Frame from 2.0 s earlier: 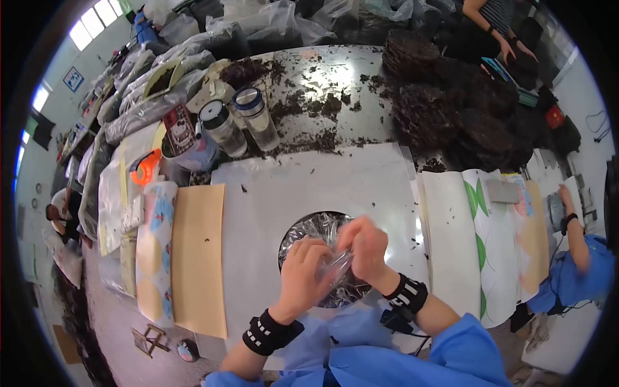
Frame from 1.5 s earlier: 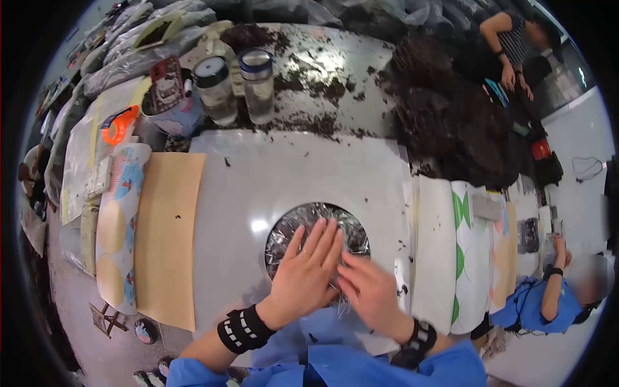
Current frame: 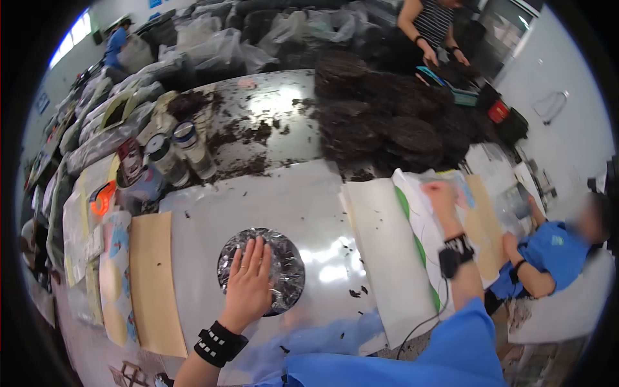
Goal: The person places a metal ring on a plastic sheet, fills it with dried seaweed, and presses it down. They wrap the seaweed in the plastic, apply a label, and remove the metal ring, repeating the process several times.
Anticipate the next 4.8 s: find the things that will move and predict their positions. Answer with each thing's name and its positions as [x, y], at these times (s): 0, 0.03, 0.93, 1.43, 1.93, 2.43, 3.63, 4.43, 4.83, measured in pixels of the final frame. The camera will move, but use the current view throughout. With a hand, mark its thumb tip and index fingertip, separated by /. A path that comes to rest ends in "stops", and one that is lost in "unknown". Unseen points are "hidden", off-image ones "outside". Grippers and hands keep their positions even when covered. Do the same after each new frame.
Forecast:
plastic-wrapped round seaweed cake: [262, 270] [262, 271] [243, 267] [250, 271] [245, 266] [243, 280] [234, 278] [257, 295] [237, 285]
metal ring mold: [261, 272] [261, 272] [261, 272] [259, 272] [270, 256] [252, 281] [237, 281] [257, 299] [314, 334]
green and white label: [432, 198] [437, 198] [255, 267] [246, 269] hidden hidden hidden hidden hidden
round pink and blue label: hidden hidden hidden hidden [89, 258] [114, 235] [222, 273] [253, 296] [234, 297]
left hand: [270, 283]/[265, 247] [270, 283]/[265, 247] [266, 281]/[255, 248] [243, 269]/[235, 239] [162, 294]/[170, 271] [126, 244]/[124, 243] [206, 298]/[199, 286] [220, 293]/[216, 289] [283, 323]/[281, 323]
right hand: [423, 187]/[426, 187] [427, 181]/[429, 182] [262, 251]/[258, 229] [245, 292]/[245, 244] [295, 246]/[266, 248] [287, 254]/[273, 248] [222, 304]/[207, 272] [235, 323]/[222, 287] [252, 296]/[255, 257]

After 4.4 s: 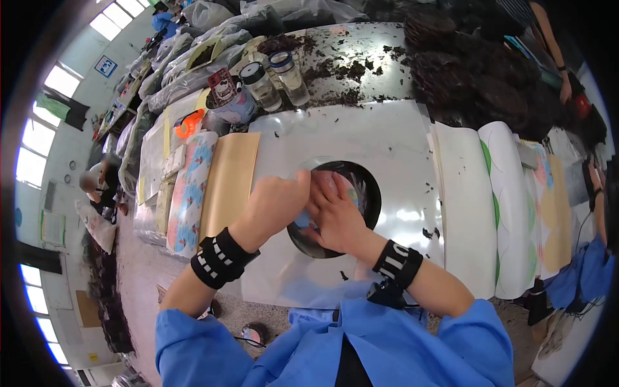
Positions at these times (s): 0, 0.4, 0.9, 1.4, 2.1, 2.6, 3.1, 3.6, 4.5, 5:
plastic-wrapped round seaweed cake: [334, 205] [316, 193] hidden hidden hidden hidden hidden hidden hidden hidden
metal ring mold: [333, 210] [381, 252] [338, 248] [323, 277] [337, 180] stops
round pink and blue label: [331, 200] [312, 197] hidden hidden hidden hidden hidden hidden hidden hidden
clear plastic sheet: [343, 193] [343, 193] [343, 193] [347, 197] [352, 206] [348, 192] [345, 180] [346, 194] stops
stack of dried seaweed rounds: [437, 75] [437, 75] [437, 75] [437, 75] [437, 75] [437, 75] [429, 66] [353, 126] [341, 181] [339, 172]
left hand: [298, 191]/[296, 186] [356, 224]/[354, 220] [294, 245]/[288, 242] [268, 290]/[268, 286] [284, 265]/[285, 252] [335, 181]/[323, 148] [334, 182]/[325, 158] [299, 144]/[288, 125] [329, 189]/[332, 156] [342, 175]/[351, 136]
right hand: [304, 231]/[301, 191] [329, 206]/[340, 168] [332, 259]/[325, 238] [352, 311]/[365, 298] [384, 310]/[383, 294] [449, 171]/[453, 165] [439, 79]/[458, 84] [385, 132]/[393, 119] [353, 184]/[356, 174] [402, 133]/[415, 124]

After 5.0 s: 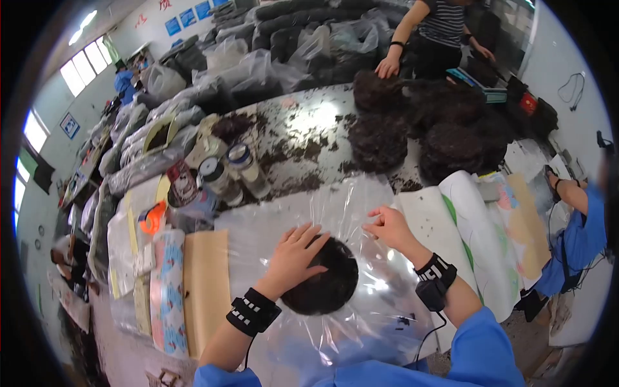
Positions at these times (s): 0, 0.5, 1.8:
stack of dried seaweed rounds: [378, 142] [373, 142] [312, 274]
left hand: [320, 273]/[323, 236] [320, 261]/[319, 228] [286, 273]/[269, 249]
right hand: [370, 218]/[380, 204] [384, 147]/[394, 153] [307, 301]/[295, 255]

